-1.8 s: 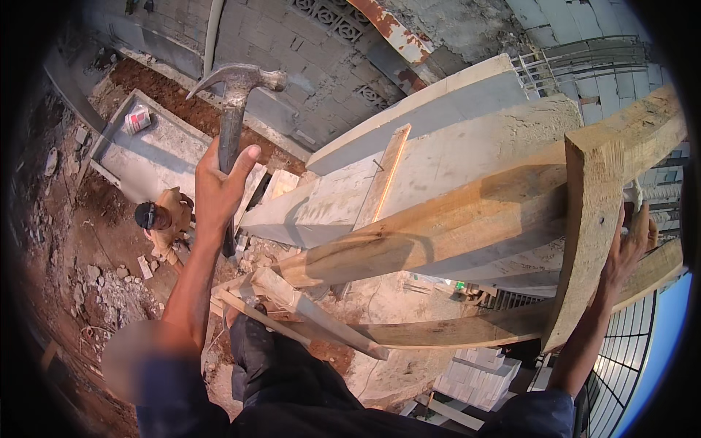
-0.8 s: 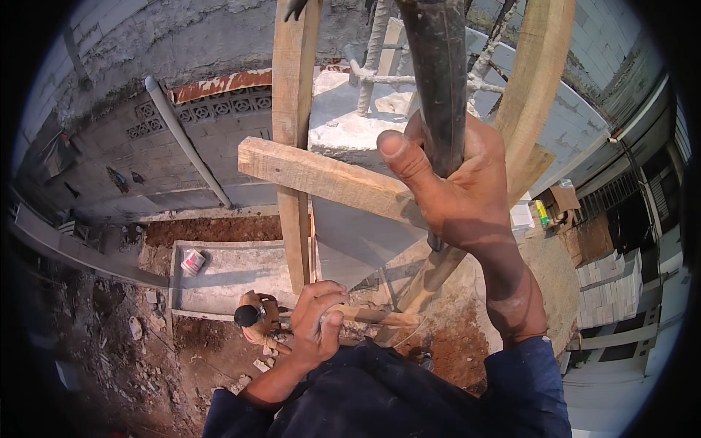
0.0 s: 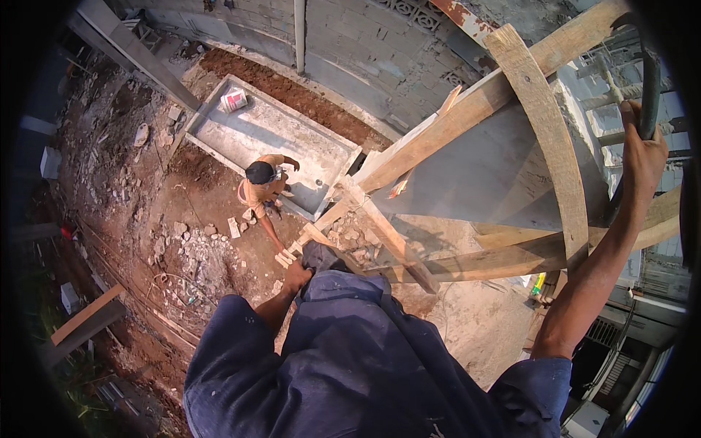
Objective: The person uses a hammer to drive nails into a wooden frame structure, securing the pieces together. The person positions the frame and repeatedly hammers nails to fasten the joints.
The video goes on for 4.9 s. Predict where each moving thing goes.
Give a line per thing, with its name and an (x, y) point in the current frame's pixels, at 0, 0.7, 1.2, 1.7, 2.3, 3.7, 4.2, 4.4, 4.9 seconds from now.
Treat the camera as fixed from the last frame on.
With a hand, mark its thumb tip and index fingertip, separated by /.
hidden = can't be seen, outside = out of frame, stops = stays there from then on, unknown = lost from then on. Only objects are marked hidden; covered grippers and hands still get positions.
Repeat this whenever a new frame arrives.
claw hammer with dark metal handle: (650, 109) (641, 187) hidden hidden (665, 138) hidden hidden (489, 40) (435, 73)
left hand: (310, 269)/(306, 264) (312, 290)/(315, 292) (305, 302)/(305, 307) (296, 315)/(295, 321) (302, 316)/(304, 311) (441, 128)/(439, 129) (444, 129)/(445, 131) (441, 127)/(444, 128) (447, 125)/(450, 127)
right hand: (622, 104)/(629, 105) (637, 104)/(651, 106) unknown

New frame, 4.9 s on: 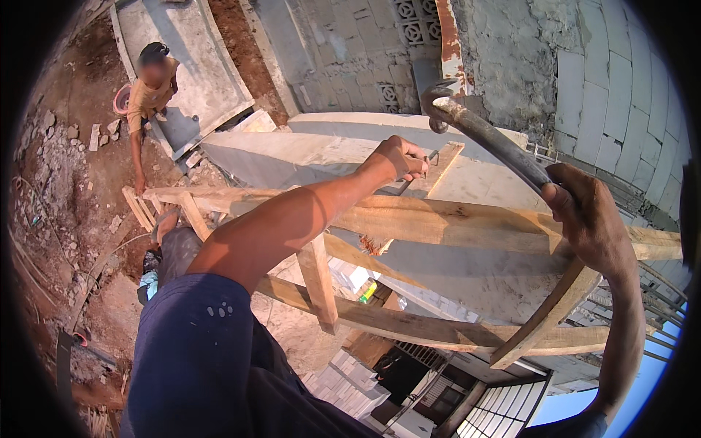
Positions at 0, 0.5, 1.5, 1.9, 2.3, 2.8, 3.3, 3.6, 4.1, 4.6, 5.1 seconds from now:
claw hammer with dark metal handle: (518, 159) (499, 171) (499, 164) (496, 148) (497, 140) (497, 123) (491, 141) (484, 159) (479, 159) (484, 141) (489, 102)
left hand: (427, 170)/(425, 171) (428, 178)/(425, 179) (425, 178)/(422, 181) (420, 179)/(421, 180) (422, 181)/(418, 180) (413, 198)/(399, 192) (379, 255)/(388, 242) (374, 250)/(386, 240) (377, 248)/(388, 240) stops
right hand: (540, 194)/(549, 190) (545, 215)/(531, 185) (531, 194)/(519, 163) (530, 175)/(519, 150) (525, 174)/(517, 150) (523, 154)/(536, 157) (513, 159)/(533, 166) (505, 166)/(520, 168) (506, 169)/(499, 146) (511, 146)/(497, 126) (519, 125)/(509, 103)

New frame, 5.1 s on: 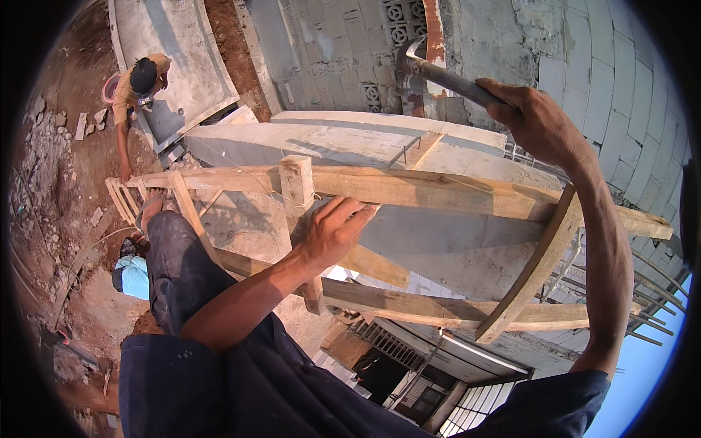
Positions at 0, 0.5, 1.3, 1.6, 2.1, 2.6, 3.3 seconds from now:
claw hammer with dark metal handle: (468, 89) (492, 37) (465, 81) (451, 131) (461, 110) (604, 130) (545, 315)
left hand: (365, 218)/(374, 210) (366, 219)/(375, 211) (367, 217)/(373, 210) (368, 220)/(374, 213) (369, 217)/(373, 211) (357, 215)/(364, 201) (338, 192)/(343, 182)
right hand: (494, 108)/(485, 91) (501, 70)/(499, 43) (488, 99)/(478, 74) (475, 128)/(466, 107) (481, 124)/(471, 104) (610, 174)/(607, 147) (525, 315)/(513, 300)

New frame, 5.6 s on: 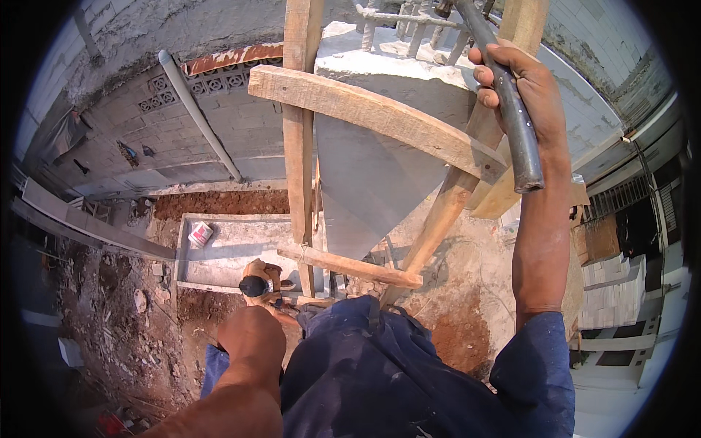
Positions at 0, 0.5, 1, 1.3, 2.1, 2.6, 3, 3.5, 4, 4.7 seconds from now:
claw hammer with dark metal handle: (493, 60) (484, 28) outside outside outside outside (427, 19) stops
right hand: (494, 41)/(474, 39) outside outside outside outside outside outside outside (492, 49)/(494, 34) (425, 97)/(433, 96)

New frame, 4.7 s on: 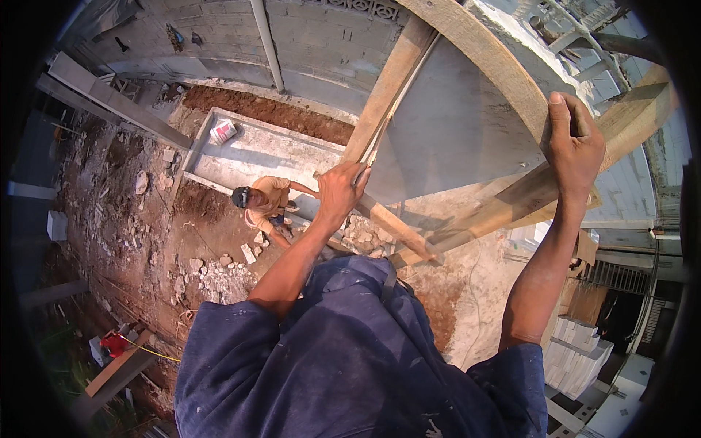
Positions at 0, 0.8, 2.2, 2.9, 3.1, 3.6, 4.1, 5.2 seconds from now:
long dark nail: hidden hidden (279, 118) (323, 119) (331, 121) (335, 151) (358, 187) (363, 182)
left hand: (367, 174)/(361, 169) (311, 222)/(304, 218) (255, 105)/(253, 109) (312, 102)/(317, 93) (319, 102)/(327, 97) (316, 133)/(322, 129) (352, 172)/(359, 169) (322, 273)/(318, 273)
right hand: (553, 95)/(553, 97) (535, 96)/(561, 120) (523, 101)/(539, 105) (524, 99)/(543, 104) (538, 100)/(552, 104) (557, 104)/(564, 104) (367, 196)/(370, 177) (368, 189)/(367, 183)

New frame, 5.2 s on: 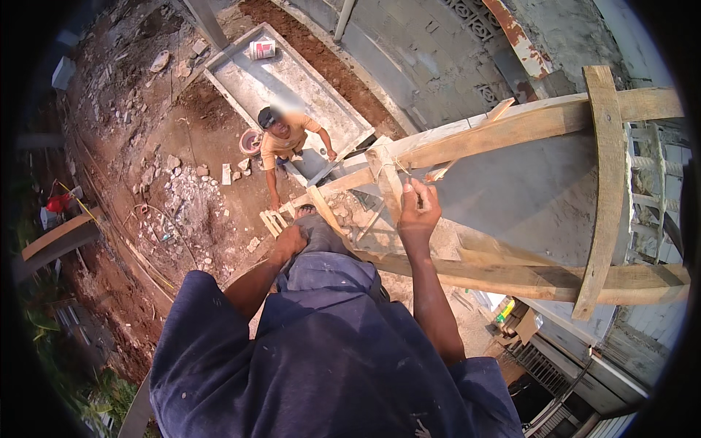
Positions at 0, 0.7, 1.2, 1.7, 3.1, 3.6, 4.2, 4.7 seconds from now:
claw hammer with dark metal handle: (673, 234) (673, 234) (673, 234) (673, 234) (678, 255) hidden hidden hidden
long dark nail: (410, 178) (434, 167) (411, 190) hidden hidden hidden hidden hidden
steel nail: hidden hidden hidden hidden hidden (441, 90) (487, 133) (476, 134)
left hand: (308, 235)/(303, 233) (299, 245)/(295, 245) (296, 244)/(294, 244) (301, 246)/(297, 249) (277, 221)/(274, 219) (453, 90)/(452, 88) (490, 132)/(488, 133) (478, 127)/(477, 126)
right hand: (411, 188)/(412, 181) (426, 180)/(421, 178) (414, 195)/(414, 190) (417, 207)/(413, 206) unknown

